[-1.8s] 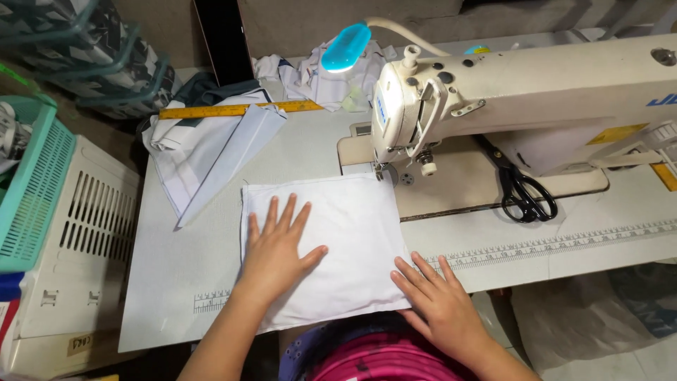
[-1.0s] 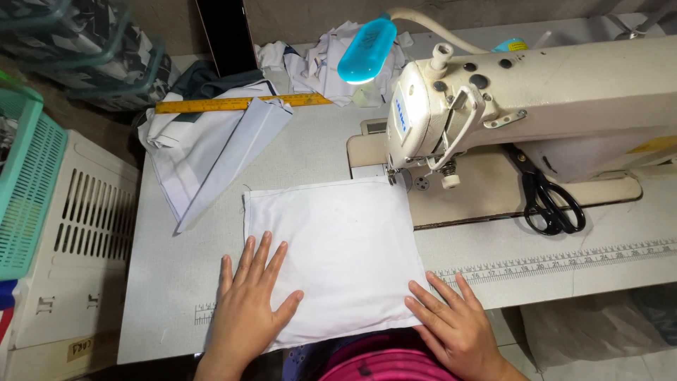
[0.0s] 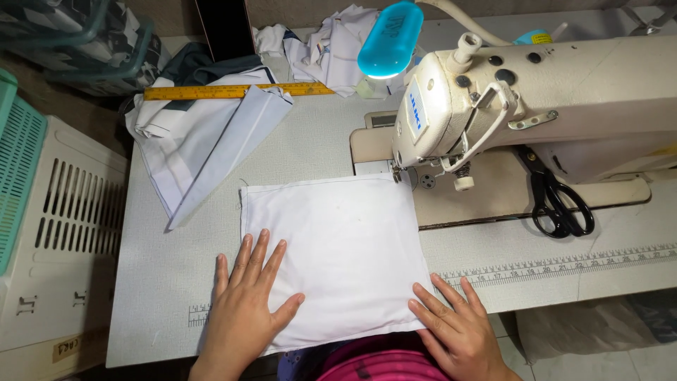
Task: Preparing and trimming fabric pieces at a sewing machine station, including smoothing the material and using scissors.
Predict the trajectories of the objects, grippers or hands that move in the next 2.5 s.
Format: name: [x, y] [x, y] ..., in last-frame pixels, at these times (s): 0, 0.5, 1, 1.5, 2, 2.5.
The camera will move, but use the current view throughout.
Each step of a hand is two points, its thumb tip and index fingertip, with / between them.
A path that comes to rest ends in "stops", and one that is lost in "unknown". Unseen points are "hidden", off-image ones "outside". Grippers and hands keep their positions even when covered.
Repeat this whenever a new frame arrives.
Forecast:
white square fabric piece: [333, 259] [332, 259] [332, 254] [327, 217] [322, 190] [319, 175]
left hand: [301, 298]/[282, 241] [301, 298]/[282, 241] [300, 293]/[282, 237] [290, 253]/[275, 201] [285, 226]/[272, 178] [285, 210]/[268, 168]
right hand: [418, 327]/[410, 303] [418, 327]/[411, 303] [414, 327]/[411, 300] [399, 311]/[403, 267] [392, 280]/[399, 236] [395, 253]/[403, 209]

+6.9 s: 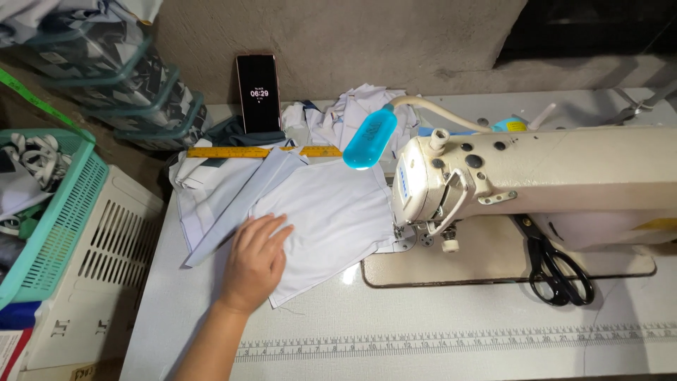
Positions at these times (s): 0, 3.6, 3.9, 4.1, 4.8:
white square fabric piece: [315, 222] [314, 220] [305, 222] [300, 228] [297, 229]
left hand: [281, 244]/[296, 229] [375, 241]/[371, 205] [363, 247]/[359, 209] [355, 256]/[347, 217] [368, 254]/[375, 224]

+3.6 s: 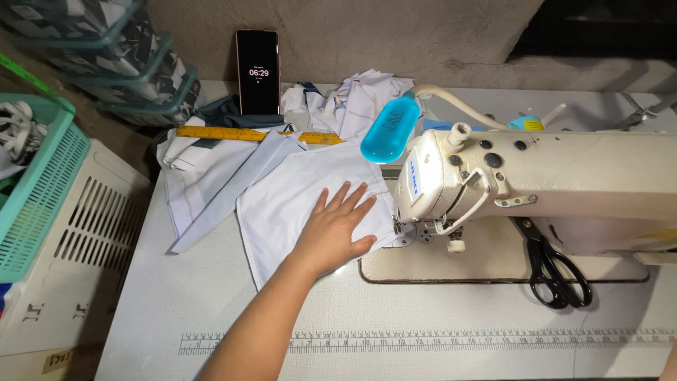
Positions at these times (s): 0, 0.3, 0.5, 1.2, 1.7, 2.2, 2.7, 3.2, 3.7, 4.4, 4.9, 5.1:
white square fabric piece: [312, 212] [303, 213] [297, 219] stops
black tailor scissors: [549, 265] [549, 265] [549, 265] [541, 262] [499, 348] [449, 323] [445, 317] [442, 313] [444, 313] [444, 311] [472, 317] [511, 322]
left hand: [375, 238]/[373, 200] [363, 243]/[360, 203] [353, 252]/[346, 210] [366, 250]/[375, 219] [357, 256]/[362, 216] [356, 263]/[368, 250] [356, 264]/[371, 253] [356, 263]/[371, 252] [356, 261]/[370, 249] [356, 262]/[370, 250] [355, 263]/[366, 251] [352, 255]/[348, 257]

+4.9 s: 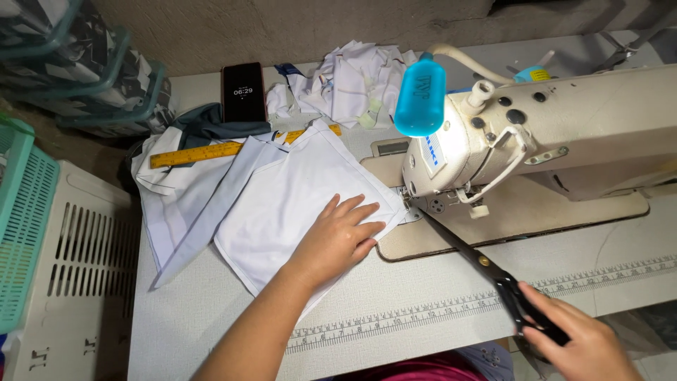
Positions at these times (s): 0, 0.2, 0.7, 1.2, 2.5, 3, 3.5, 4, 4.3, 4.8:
white square fabric piece: [304, 208] [302, 209] [301, 212] [285, 211] [279, 224] [281, 221] stops
black tailor scissors: [495, 273] [533, 271] [543, 242] [524, 279] [417, 293] [433, 277] [436, 279] [424, 271] stops
left hand: [373, 242]/[382, 228] [369, 234]/[365, 237] [357, 238]/[354, 241] [301, 234]/[303, 237] [360, 237]/[351, 219] [345, 214]/[345, 228] [331, 207]/[334, 214] [328, 206]/[329, 215] stops
right hand: [528, 337]/[524, 279] [562, 327]/[562, 279] [561, 297]/[570, 257] [561, 339]/[552, 289] [441, 353]/[427, 294] [460, 344]/[453, 279] [464, 341]/[460, 281] [448, 332]/[445, 274] [448, 333]/[444, 275] [441, 330]/[443, 274]

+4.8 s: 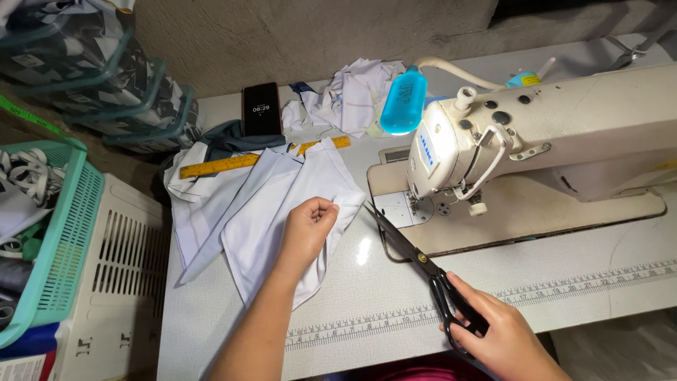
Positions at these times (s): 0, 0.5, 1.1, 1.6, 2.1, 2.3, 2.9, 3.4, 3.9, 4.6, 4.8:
white square fabric piece: [293, 219] [293, 221] [293, 220] [293, 221] [294, 219] [294, 220] [293, 220] [295, 222] [294, 223] [305, 229] [302, 240]
black tailor scissors: [432, 269] [415, 267] [415, 269] [415, 265] [422, 270] [422, 270] [435, 269] [425, 265] [458, 270] [574, 212] [562, 200]
left hand: [336, 208]/[337, 216] [333, 207]/[339, 214] [337, 208]/[342, 216] [338, 209]/[343, 217] [340, 208]/[345, 215] [340, 208]/[345, 215] [341, 209]/[346, 215] [341, 209]/[346, 218] [341, 210]/[345, 221] [384, 253]/[376, 210] [390, 252]/[376, 217]
right hand: [449, 327]/[449, 273] [438, 323]/[435, 269] [435, 326]/[435, 273] [435, 321]/[433, 270] [443, 328]/[441, 276] [444, 327]/[442, 277] [451, 329]/[453, 275] [446, 317]/[445, 271] [485, 330]/[481, 276] [577, 263]/[594, 222] [558, 244]/[574, 208]

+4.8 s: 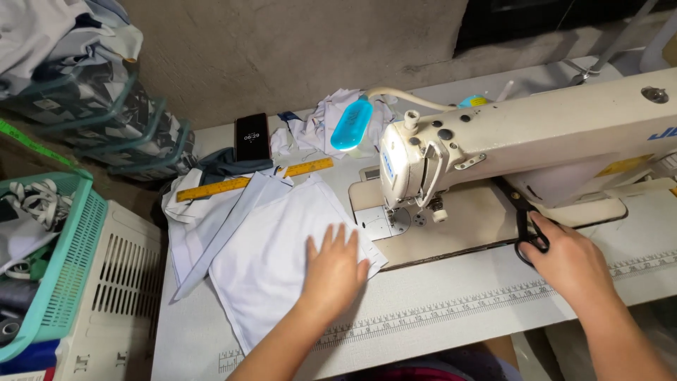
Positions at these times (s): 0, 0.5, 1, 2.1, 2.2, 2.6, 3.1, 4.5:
left hand: [368, 261]/[354, 230] [356, 227]/[353, 213] [382, 230]/[380, 225] [388, 233]/[386, 230] [389, 231]/[386, 232] [392, 237]/[389, 238] [394, 233]/[396, 231] [302, 151]/[298, 135]
right hand: [523, 247]/[535, 214] [516, 235]/[527, 204] [427, 232]/[439, 229] [396, 240]/[400, 242] [396, 243]/[401, 245] [395, 254]/[396, 254] [412, 232]/[411, 227] [414, 228]/[410, 230]

